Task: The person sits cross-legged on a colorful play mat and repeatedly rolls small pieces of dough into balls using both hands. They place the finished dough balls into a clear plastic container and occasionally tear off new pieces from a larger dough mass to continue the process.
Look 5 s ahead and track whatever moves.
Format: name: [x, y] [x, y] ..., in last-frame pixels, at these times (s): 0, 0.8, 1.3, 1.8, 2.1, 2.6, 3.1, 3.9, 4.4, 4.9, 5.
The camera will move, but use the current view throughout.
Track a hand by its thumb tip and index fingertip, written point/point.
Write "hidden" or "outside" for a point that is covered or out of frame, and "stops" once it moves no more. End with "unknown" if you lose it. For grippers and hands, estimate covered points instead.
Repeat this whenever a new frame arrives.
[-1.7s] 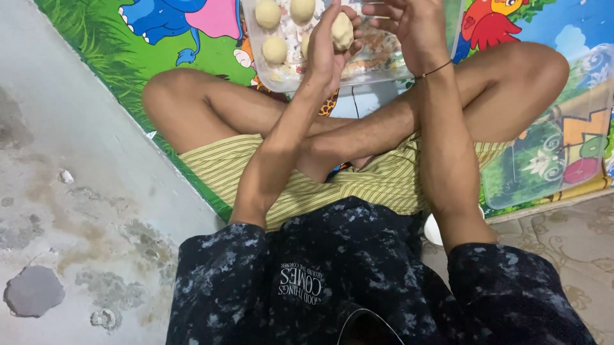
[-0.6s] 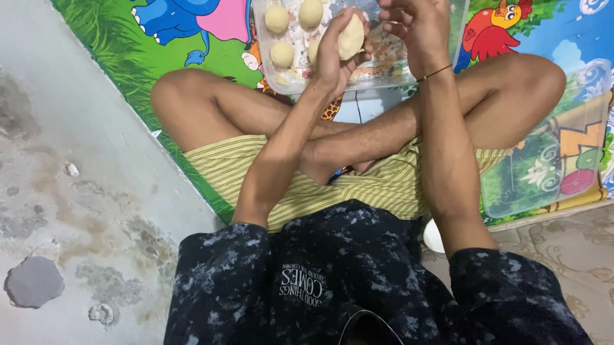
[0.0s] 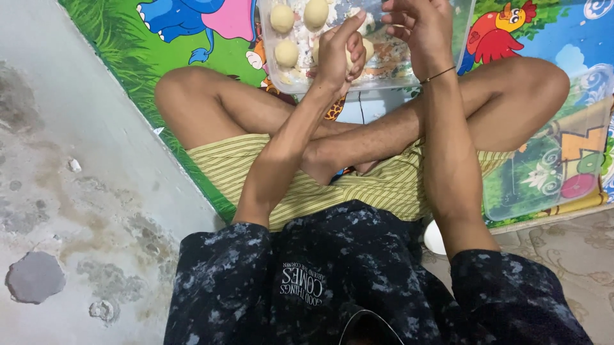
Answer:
small dough ball: [349, 58] [350, 55] [362, 29] [348, 55] [349, 52] [353, 39] [348, 57] [423, 16] [425, 17] [350, 34] [352, 38]
left hand: [363, 14]/[350, 51] [357, 3]/[353, 39] [352, 11]/outside [355, 6]/[349, 40] [351, 2]/[353, 34] [357, 8]/[367, 12] outside/[346, 40] [349, 13]/[370, 2] [370, 17]/[374, 0] [352, 5]/[359, 14] [349, 4]/[362, 23]
right hand: outside outside outside outside outside outside outside outside outside/[427, 0] outside outside

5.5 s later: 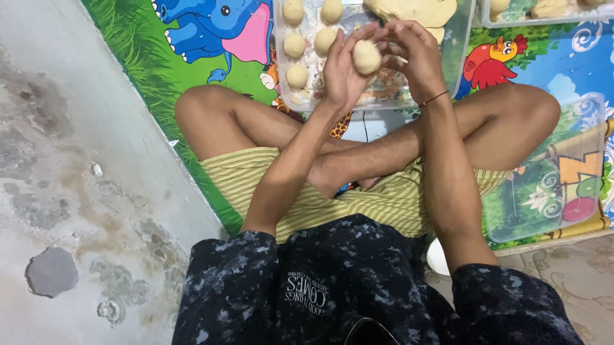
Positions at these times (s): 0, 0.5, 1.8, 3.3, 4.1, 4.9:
small dough ball: [366, 57] [434, 51] [411, 46] [417, 48] [352, 70] [428, 53]
left hand: [344, 34]/[373, 30] [349, 37]/[381, 33] [343, 37]/[370, 28] [334, 35]/[377, 27] [347, 32]/[355, 58] [345, 37]/[371, 36]
right hand: [396, 26]/[388, 25] [442, 9]/[438, 36] [413, 16]/[410, 28] [424, 14]/[415, 32] [415, 18]/[398, 27] [430, 15]/[428, 48]

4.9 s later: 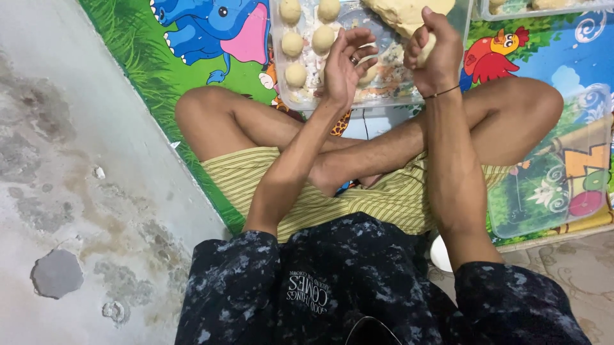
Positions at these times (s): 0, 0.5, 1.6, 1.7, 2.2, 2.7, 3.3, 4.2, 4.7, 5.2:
small dough ball: [425, 48] [350, 62] [411, 40] [384, 42] [353, 71] [419, 43] [365, 45] [373, 47] [431, 52] [353, 75]
left hand: [341, 34]/[367, 33] [342, 34]/[356, 36] [353, 34]/[371, 26] [356, 35]/[366, 21] [355, 38]/[362, 65] [342, 37]/[370, 26] [358, 37]/[365, 25] [350, 40]/[376, 23] [358, 39]/[373, 39] [348, 30]/[350, 58]
right hand: [426, 10]/[425, 43] [412, 13]/[389, 24] [420, 7]/[400, 28] [413, 10]/[386, 22] [393, 24]/[384, 29] [423, 8]/[418, 30] [408, 15]/[381, 29] [397, 21]/[384, 26] [436, 7]/[435, 39] [412, 15]/[402, 22]

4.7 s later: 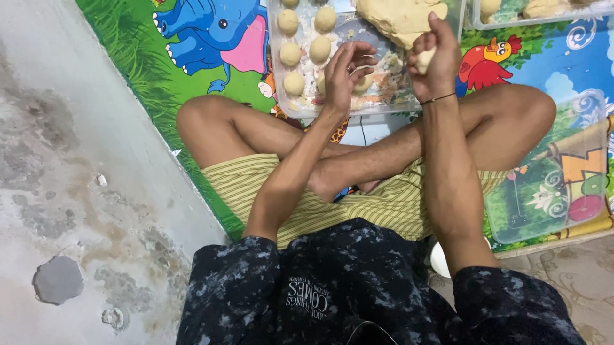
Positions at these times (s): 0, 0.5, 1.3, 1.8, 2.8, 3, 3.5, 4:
small dough ball: [425, 59] [350, 82] [417, 66] [344, 69] [402, 63] [410, 64] [377, 50] [345, 75]
left hand: [353, 48]/[369, 47] [344, 39]/[346, 66] [337, 43]/[366, 41] [340, 41]/[353, 47] [337, 42]/[359, 35] [342, 42]/[361, 39] [358, 44]/[364, 32] [339, 34]/[345, 63]
right hand: [428, 17]/[428, 47] [406, 25]/[396, 32] [415, 19]/[423, 51] [411, 22]/[384, 28] [398, 22]/[398, 47] [406, 18]/[411, 53] [392, 26]/[372, 28] [385, 28]/[372, 33]

